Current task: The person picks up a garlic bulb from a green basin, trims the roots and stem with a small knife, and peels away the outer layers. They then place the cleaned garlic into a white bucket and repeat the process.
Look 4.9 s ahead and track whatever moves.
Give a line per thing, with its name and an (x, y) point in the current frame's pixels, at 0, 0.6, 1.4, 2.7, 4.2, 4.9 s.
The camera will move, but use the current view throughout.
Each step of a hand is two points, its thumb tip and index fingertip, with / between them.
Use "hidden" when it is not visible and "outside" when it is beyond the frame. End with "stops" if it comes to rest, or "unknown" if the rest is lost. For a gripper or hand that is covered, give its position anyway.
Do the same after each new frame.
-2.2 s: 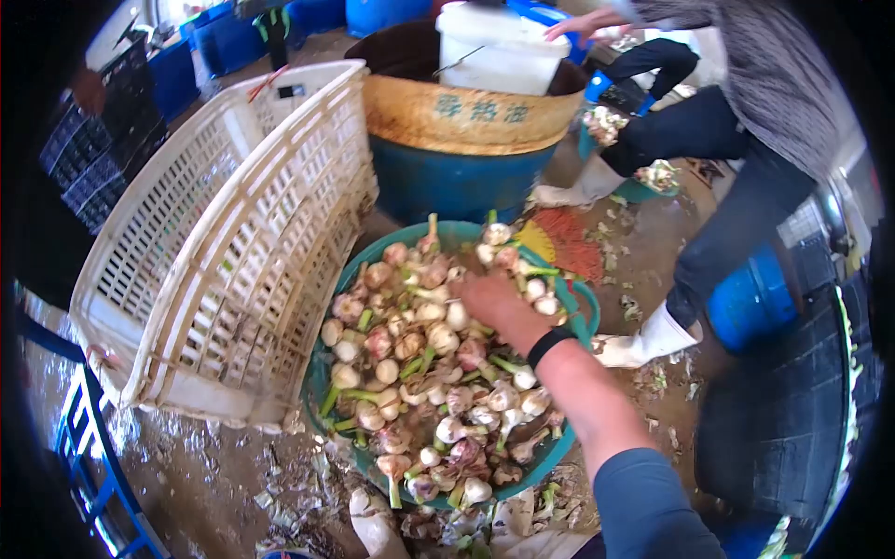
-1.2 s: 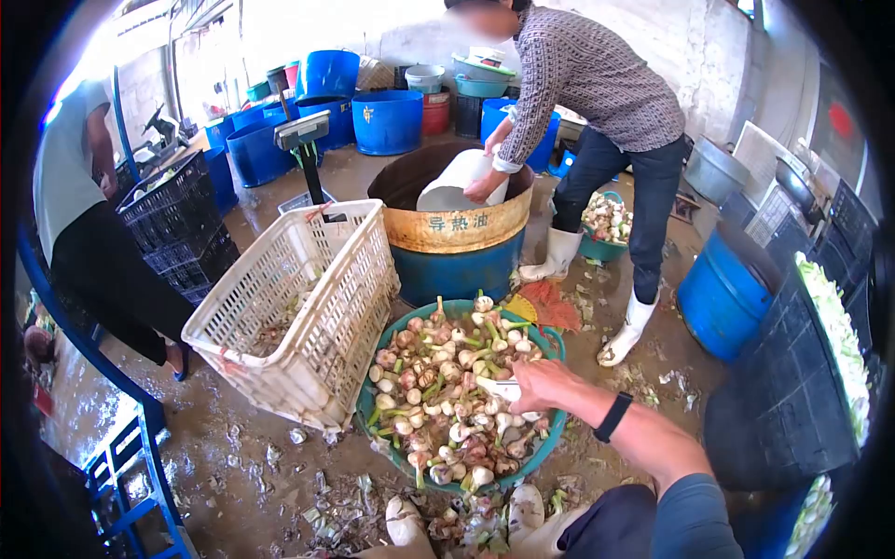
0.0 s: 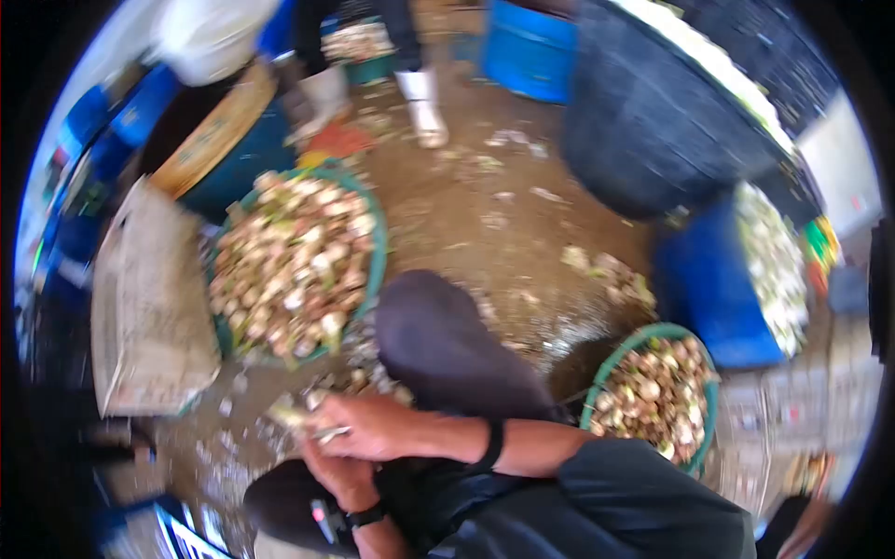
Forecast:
small metal knife: (330, 433) (350, 371) (337, 386) (350, 361) hidden hidden
large pinkish garlic bulb: (305, 418) (337, 426) (341, 429) (313, 445) (338, 427) (344, 404)
left hand: (300, 431)/(320, 410) (302, 431)/(321, 407) (309, 419)/(334, 418) (274, 440)/(296, 422) (319, 425)/(336, 416) (333, 412)/(336, 401)
right hand: (330, 450)/(329, 421) (345, 332)/(341, 368) (322, 395)/(330, 391) (336, 375)/(336, 373) (332, 400)/(335, 403) (326, 374)/(340, 365)

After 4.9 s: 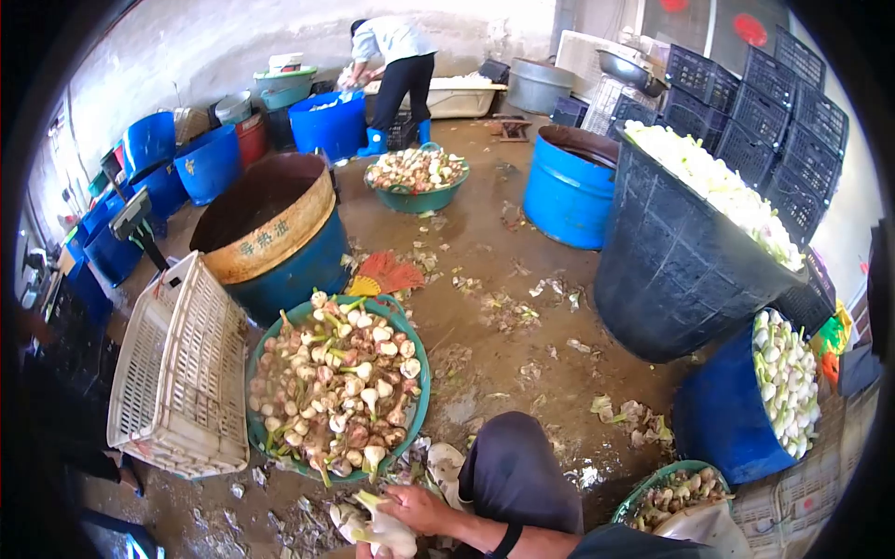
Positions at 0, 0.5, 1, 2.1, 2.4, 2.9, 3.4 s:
small metal knife: hidden hidden hidden (300, 517) (231, 557) (494, 330) (415, 325)
large pinkish garlic bulb: (390, 532) (385, 530) (402, 528) outside outside hidden hidden
left hand: (386, 541)/(385, 530) (408, 534)/(352, 511) (385, 541)/(379, 535) (418, 556)/(417, 545) outside/(416, 552) (436, 558)/(424, 542) (424, 542)/(416, 536)
right hand: (378, 506)/(390, 500) (386, 529)/(380, 511) (404, 516)/(404, 508) (295, 535)/(306, 533) outside (471, 335)/(474, 339) (414, 340)/(416, 334)

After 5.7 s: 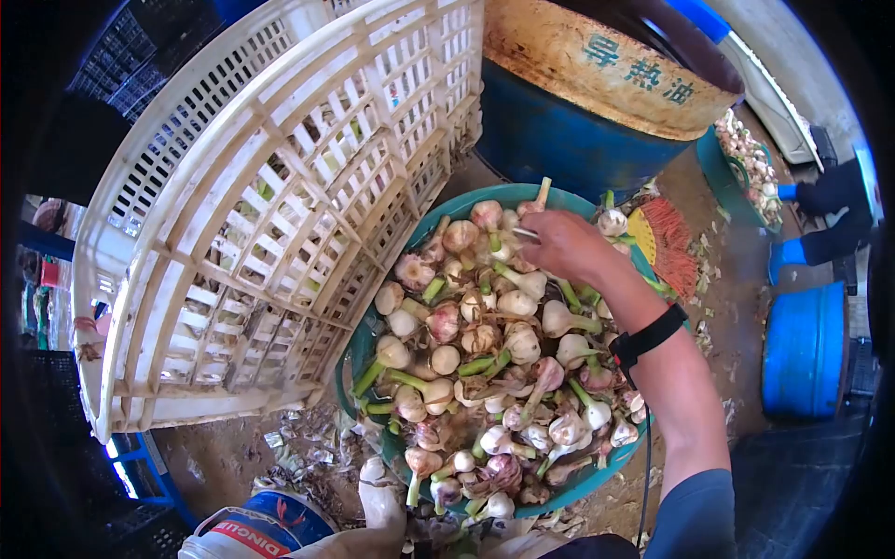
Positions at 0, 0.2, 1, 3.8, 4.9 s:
small metal knife: hidden (499, 255) (414, 289) hidden outside
white garlic bulb with green stem: hidden hidden (407, 303) outside outside

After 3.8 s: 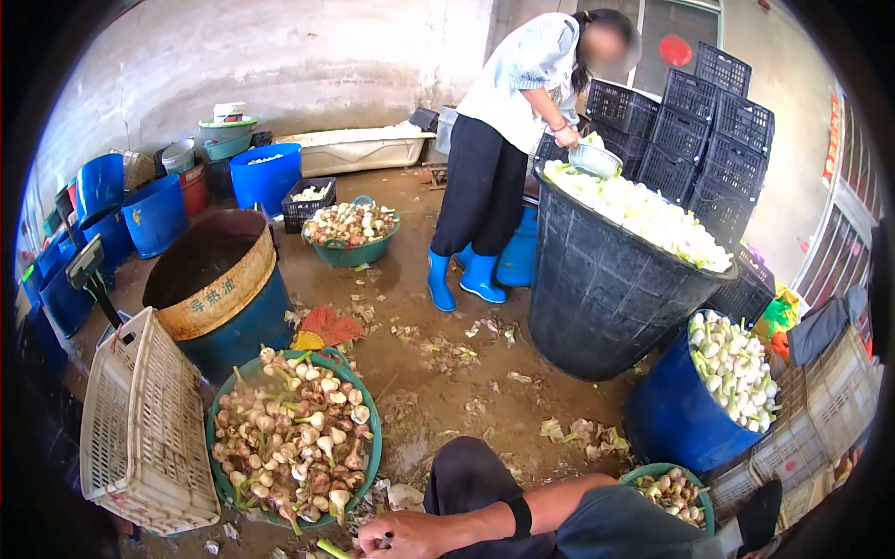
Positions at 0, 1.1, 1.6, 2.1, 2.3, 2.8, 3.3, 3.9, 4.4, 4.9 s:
white garlic bulb with green stem: (350, 553) outside outside outside outside outside outside outside (368, 553) (371, 558)
left hand: outside/(355, 558) outside outside outside outside outside outside outside outside/(342, 554) outside
right hand: outside/(375, 557) outside/(365, 553) (357, 551)/(366, 555) (365, 539)/(369, 546) outside (355, 558)/outside (362, 554)/(361, 556) (362, 550)/(365, 545) (369, 536)/(368, 538) (363, 534)/(362, 538)

